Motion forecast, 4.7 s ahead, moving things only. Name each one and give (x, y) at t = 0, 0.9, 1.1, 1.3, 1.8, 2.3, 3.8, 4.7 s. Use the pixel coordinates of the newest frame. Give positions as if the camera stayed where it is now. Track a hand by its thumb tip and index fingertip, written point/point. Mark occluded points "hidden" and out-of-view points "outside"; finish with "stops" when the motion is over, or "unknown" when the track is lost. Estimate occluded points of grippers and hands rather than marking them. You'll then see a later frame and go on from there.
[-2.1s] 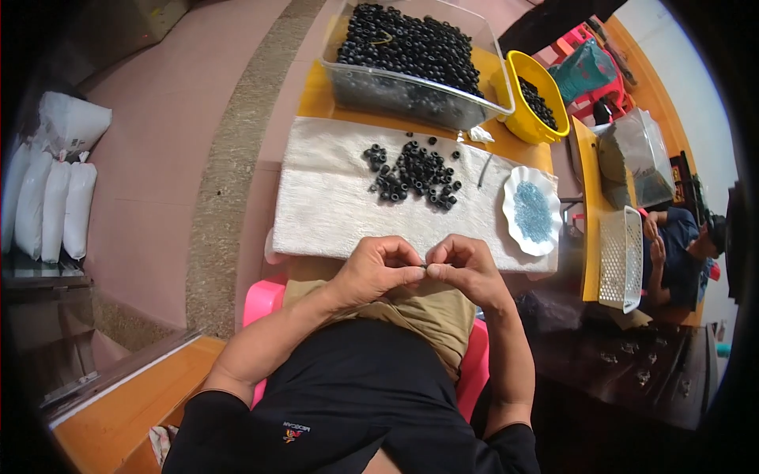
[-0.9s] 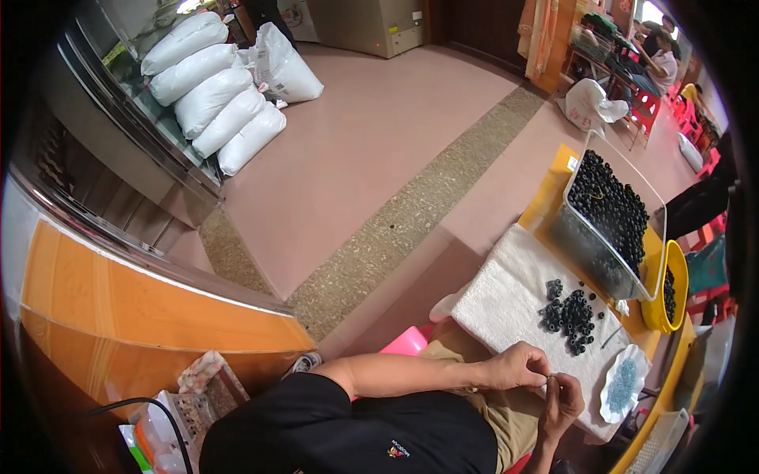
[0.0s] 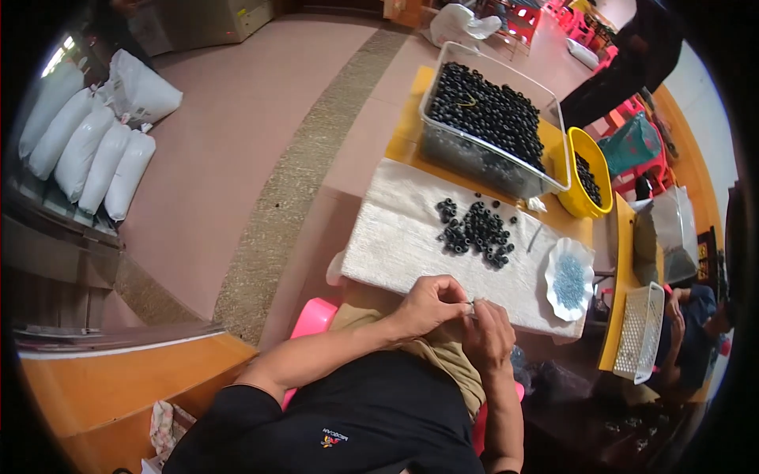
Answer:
black plastic wheel assembly: (471, 305) (473, 303) (472, 301) (474, 302) (476, 304) (490, 311) (516, 299) hidden
left hand: (469, 306)/(465, 301) (468, 309)/(466, 304) (468, 307)/(468, 302) (467, 307)/(468, 302) (468, 309)/(470, 305) (476, 325)/(480, 305) (466, 317)/(468, 305) (458, 321)/(462, 308)
right hand: (467, 314)/(477, 301) (467, 314)/(478, 300) (466, 314)/(479, 297) (467, 313)/(482, 298) (470, 313)/(489, 298) (480, 314)/(496, 307) (509, 302)/(531, 292) (591, 207)/(596, 200)

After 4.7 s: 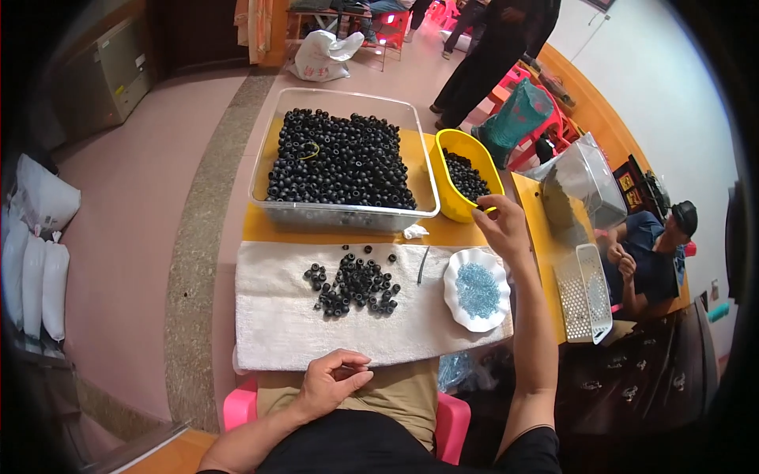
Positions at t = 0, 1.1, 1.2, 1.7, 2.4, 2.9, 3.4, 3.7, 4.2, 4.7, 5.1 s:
black plastic ring: hidden hidden hidden hidden (387, 306) hidden hidden hidden hidden (371, 356) (367, 353)
left hand: (366, 376)/(367, 362) (369, 372)/(370, 362) (370, 372)/(371, 362) (370, 372)/(372, 362) (364, 361)/(364, 350) (373, 349)/(380, 345) (371, 348)/(375, 345) (373, 353)/(376, 347) (369, 351)/(372, 342) (366, 359)/(367, 350) (364, 358)/(364, 351)
right hand: (480, 209)/(484, 199) (397, 283)/(393, 276) (399, 281)/(395, 273) (400, 282)/(398, 275) (393, 310)/(389, 304) (379, 354)/(379, 347) (378, 356)/(379, 345) (380, 353)/(377, 347) (373, 358)/(373, 350) (371, 364)/(372, 355) (410, 289)/(411, 284)

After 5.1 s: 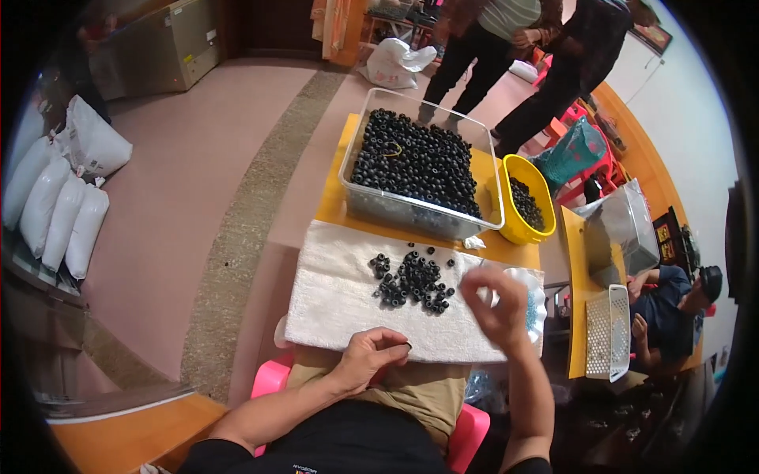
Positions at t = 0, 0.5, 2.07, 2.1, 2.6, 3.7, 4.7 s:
right hand: (466, 289)/(468, 282) (455, 294)/(453, 282) (438, 296)/(436, 288) (436, 295)/(436, 287) (433, 294)/(435, 286) (415, 347)/(413, 342) (422, 352)/(417, 349)

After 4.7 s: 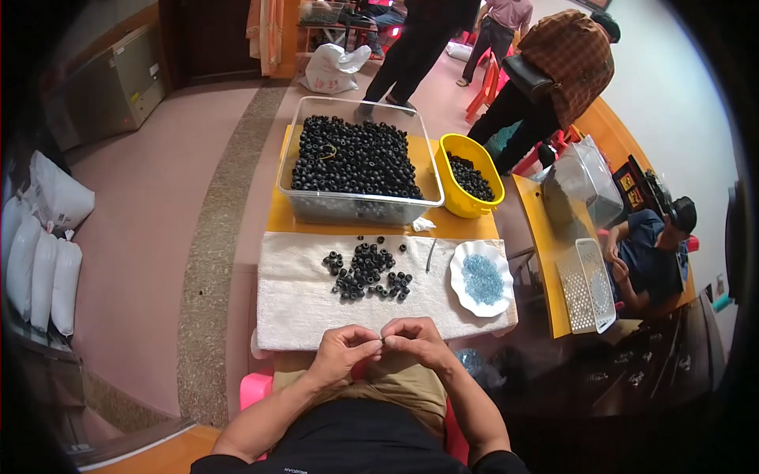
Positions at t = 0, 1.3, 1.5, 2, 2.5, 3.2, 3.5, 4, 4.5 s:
right hand: (390, 339)/(385, 337) (394, 314)/(395, 309) (403, 317)/(403, 312) (480, 299)/(480, 290) (471, 293)/(472, 286) (470, 282)/(470, 277) stops

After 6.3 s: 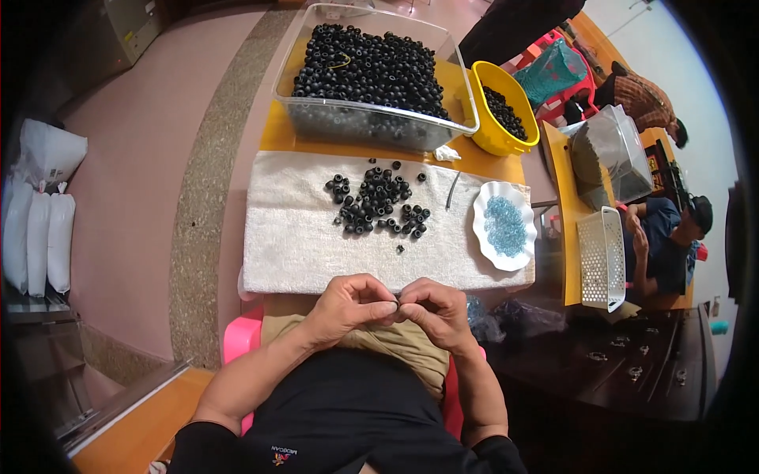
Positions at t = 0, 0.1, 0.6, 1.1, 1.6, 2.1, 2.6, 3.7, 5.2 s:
small black plastic insert: (400, 249) (400, 249) (400, 249) (400, 249) hidden hidden hidden hidden (394, 291)
right hand: (402, 310)/(401, 307) (403, 313)/(403, 308) (401, 310)/(401, 310) (411, 257)/(412, 250) (405, 258)/(400, 249) (402, 255)/(400, 248) (402, 254)/(398, 249) (399, 258)/(400, 257) (399, 284)/(410, 283)

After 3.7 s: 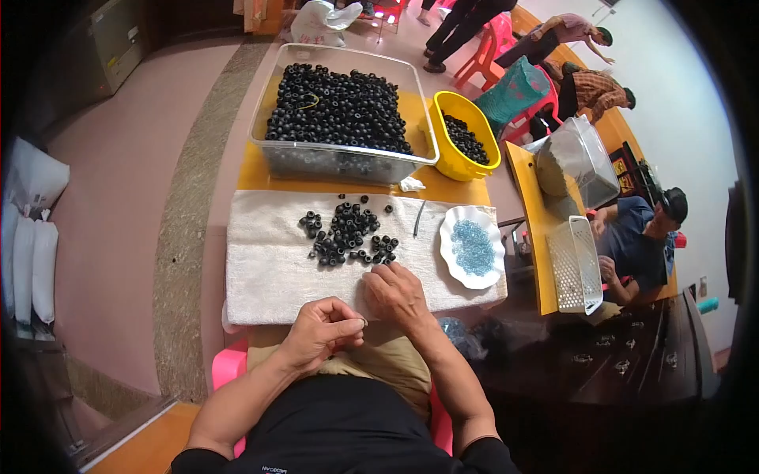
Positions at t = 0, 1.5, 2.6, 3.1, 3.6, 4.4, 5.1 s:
right hand: (372, 285)/(373, 284) (373, 310)/(383, 307) (369, 312)/(381, 311) (370, 314)/(378, 311) (358, 324)/(366, 305) stops

